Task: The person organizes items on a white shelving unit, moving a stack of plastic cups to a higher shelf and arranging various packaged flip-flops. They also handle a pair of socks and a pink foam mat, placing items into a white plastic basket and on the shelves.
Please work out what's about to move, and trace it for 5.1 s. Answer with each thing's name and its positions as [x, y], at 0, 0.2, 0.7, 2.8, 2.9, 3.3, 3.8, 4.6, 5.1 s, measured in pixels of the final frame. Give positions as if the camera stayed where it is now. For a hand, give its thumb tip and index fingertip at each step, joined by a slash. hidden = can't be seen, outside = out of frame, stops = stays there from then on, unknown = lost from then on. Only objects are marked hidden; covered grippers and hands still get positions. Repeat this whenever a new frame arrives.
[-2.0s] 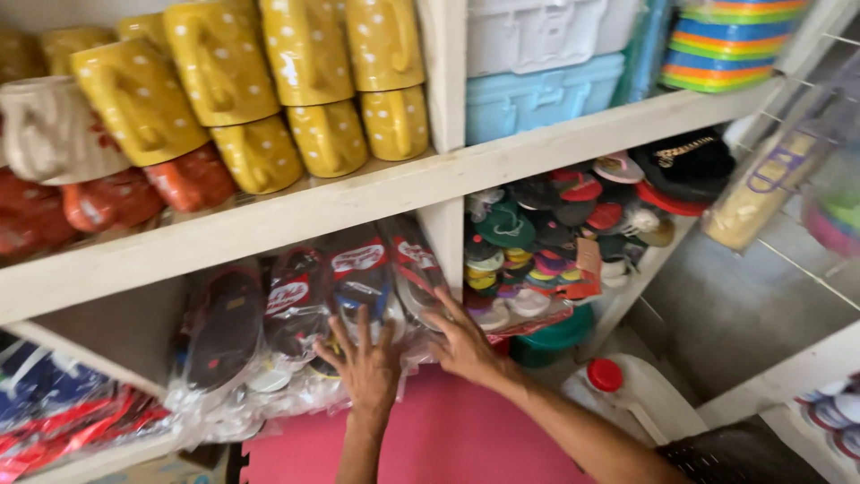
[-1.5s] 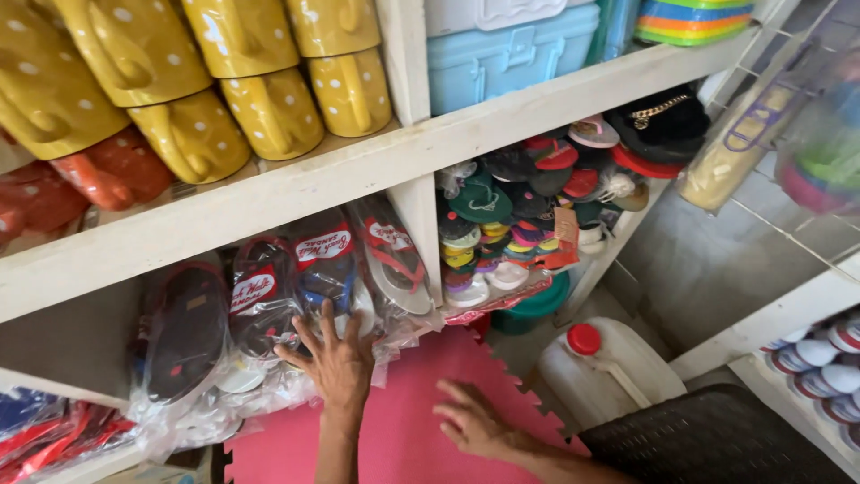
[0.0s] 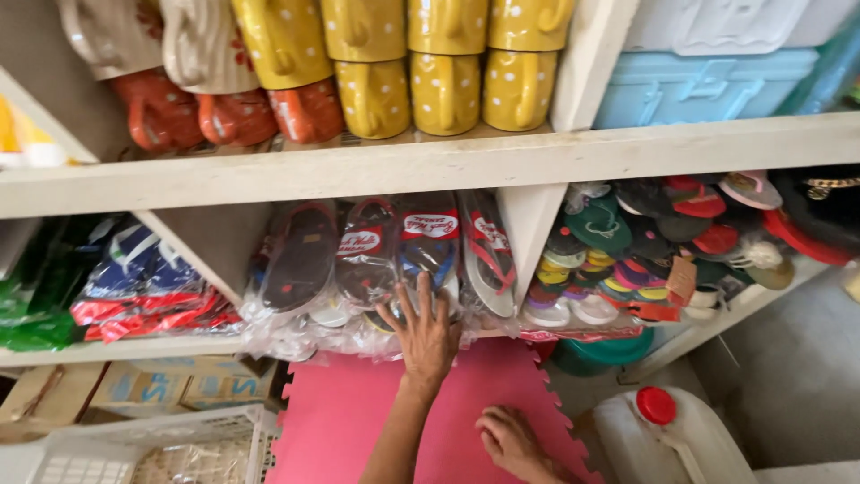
white plastic basket: [161, 450] [161, 450] [161, 450] [161, 450] [161, 450] [161, 450] outside outside outside
left hand: [456, 326]/[441, 293] [441, 324]/[436, 294] [447, 346]/[437, 310] unknown
right hand: [483, 433]/[480, 423] [480, 398]/[480, 391] [470, 318]/[469, 306] [416, 295]/[419, 265] [415, 294]/[420, 266] [413, 290]/[419, 265] [416, 292]/[421, 266] stops

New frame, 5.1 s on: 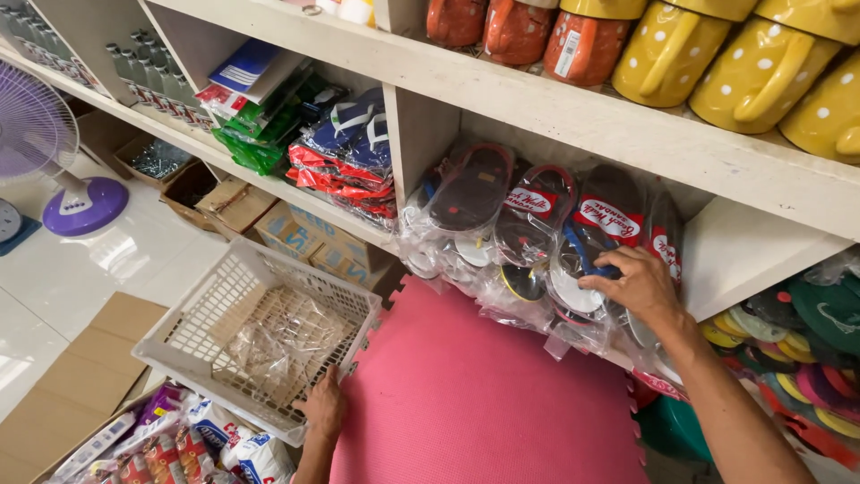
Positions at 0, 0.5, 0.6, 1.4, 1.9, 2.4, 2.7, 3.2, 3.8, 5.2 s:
left hand: [332, 390]/[336, 372] [336, 395]/[334, 369] [335, 394]/[335, 370] [335, 388]/[335, 362] [452, 468]/[457, 442] [478, 478]/[473, 475] [495, 476]/[504, 474] [490, 411]/[487, 381] [505, 439]/[507, 413] unknown
right hand: [580, 287]/[597, 264] [579, 284]/[596, 263] [581, 283]/[598, 264] [537, 275]/[546, 241] [545, 262]/[544, 247] [605, 297]/[613, 266] [609, 299]/[616, 268] [604, 305]/[613, 272] [557, 271]/[564, 241] [563, 220]/[570, 223]

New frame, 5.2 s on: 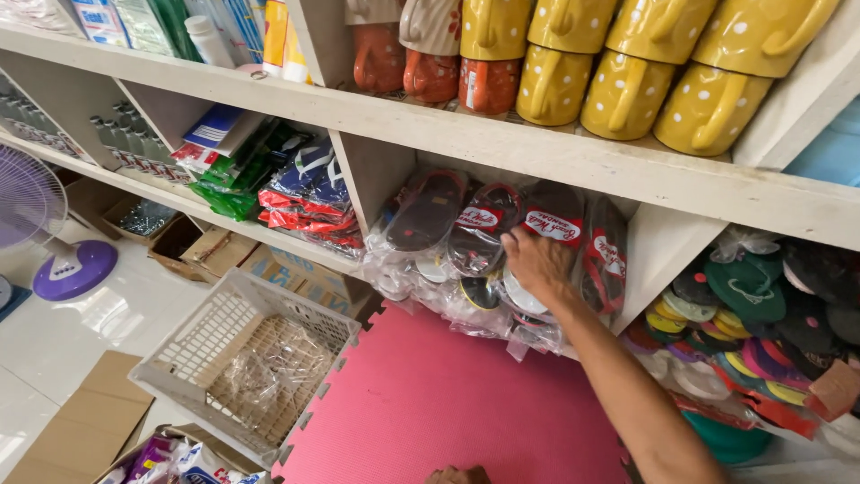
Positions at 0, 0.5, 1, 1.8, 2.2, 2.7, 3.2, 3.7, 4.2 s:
right hand: [505, 238]/[515, 240] [542, 266]/[554, 259] [535, 295]/[554, 275] [533, 299]/[555, 277] [532, 299]/[554, 276] [529, 297]/[553, 275] [529, 297]/[552, 274] [521, 297]/[545, 277] [531, 304]/[549, 282]

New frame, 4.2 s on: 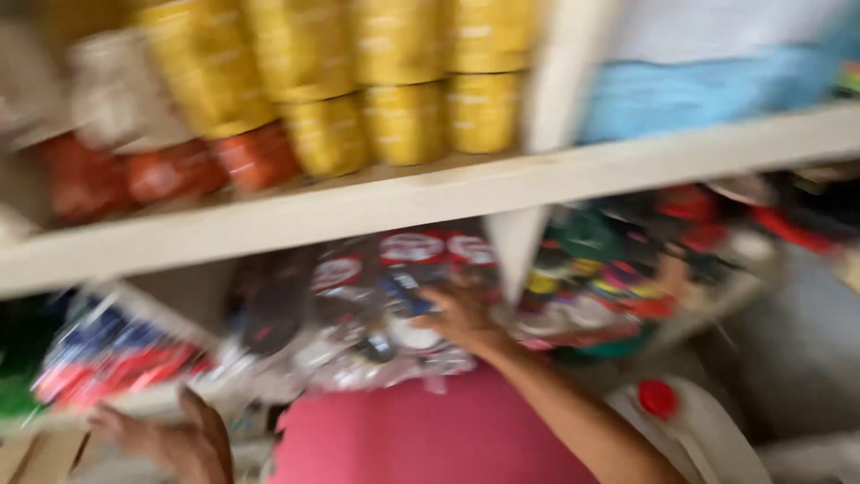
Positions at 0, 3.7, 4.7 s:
right hand: [414, 327]/[419, 294] [733, 269]/[727, 253] [697, 196]/[710, 175]

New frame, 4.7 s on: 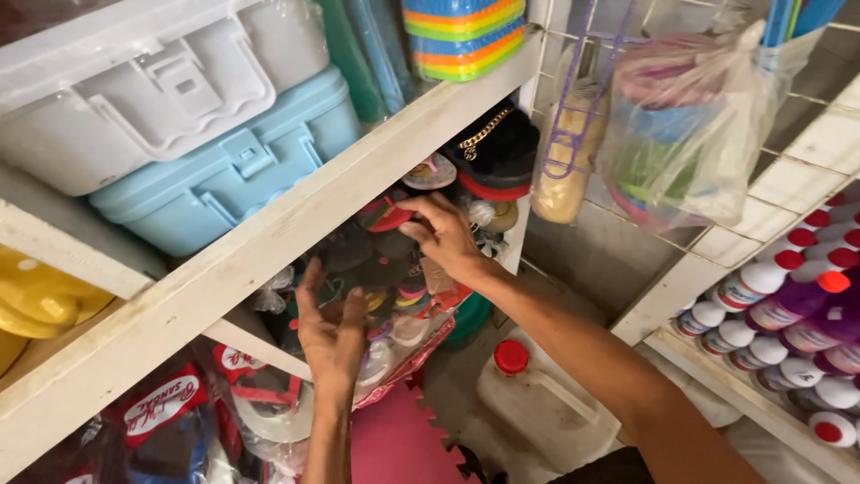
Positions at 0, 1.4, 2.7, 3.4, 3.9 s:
left hand: [358, 294]/[315, 262] [377, 243]/[368, 199] [391, 227]/[374, 215] [383, 229]/[377, 225] [402, 263]/[408, 240]
right hand: [400, 228]/[400, 203] [408, 204]/[401, 182] [450, 200]/[456, 163] [445, 193]/[446, 165] [417, 211]/[422, 177]

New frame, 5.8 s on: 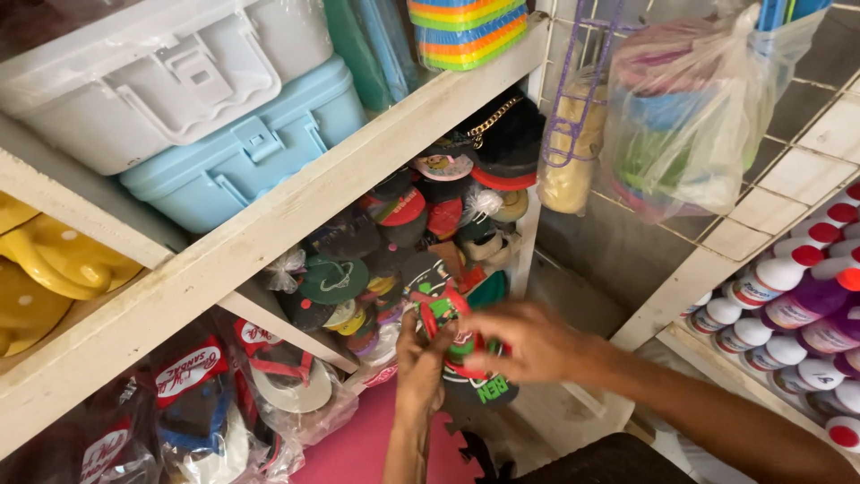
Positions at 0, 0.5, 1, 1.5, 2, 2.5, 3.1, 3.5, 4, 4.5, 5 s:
Ben 10 flip-flop with red strap: [454, 329] [453, 342] [435, 327] [441, 332] [458, 377] [465, 390] [444, 383] [452, 377] [447, 388] [454, 427] [476, 457]
Ben 10 flip-flop with black strap: hidden [397, 193] [400, 187] [425, 236] [449, 282] [476, 298] [503, 235] [481, 241] [471, 264] [480, 309] [481, 383]
left hand: [454, 325]/[440, 305] [435, 336]/[419, 305] [418, 323]/[401, 292] [419, 309]/[387, 276] [470, 345]/[419, 297] [473, 364]/[436, 309] [433, 365]/[412, 317] [442, 364]/[430, 329] [436, 367]/[427, 339] [431, 379]/[436, 359] [410, 357]/[466, 336]
right hand: [469, 356]/[468, 327] [391, 212]/[380, 169] [417, 192]/[413, 173] [479, 289]/[472, 228] [460, 297]/[478, 241] [470, 274]/[471, 218] [527, 224]/[531, 172] [507, 223]/[531, 190] [497, 242]/[503, 222] [556, 241]/[523, 244] [495, 287]/[485, 303]

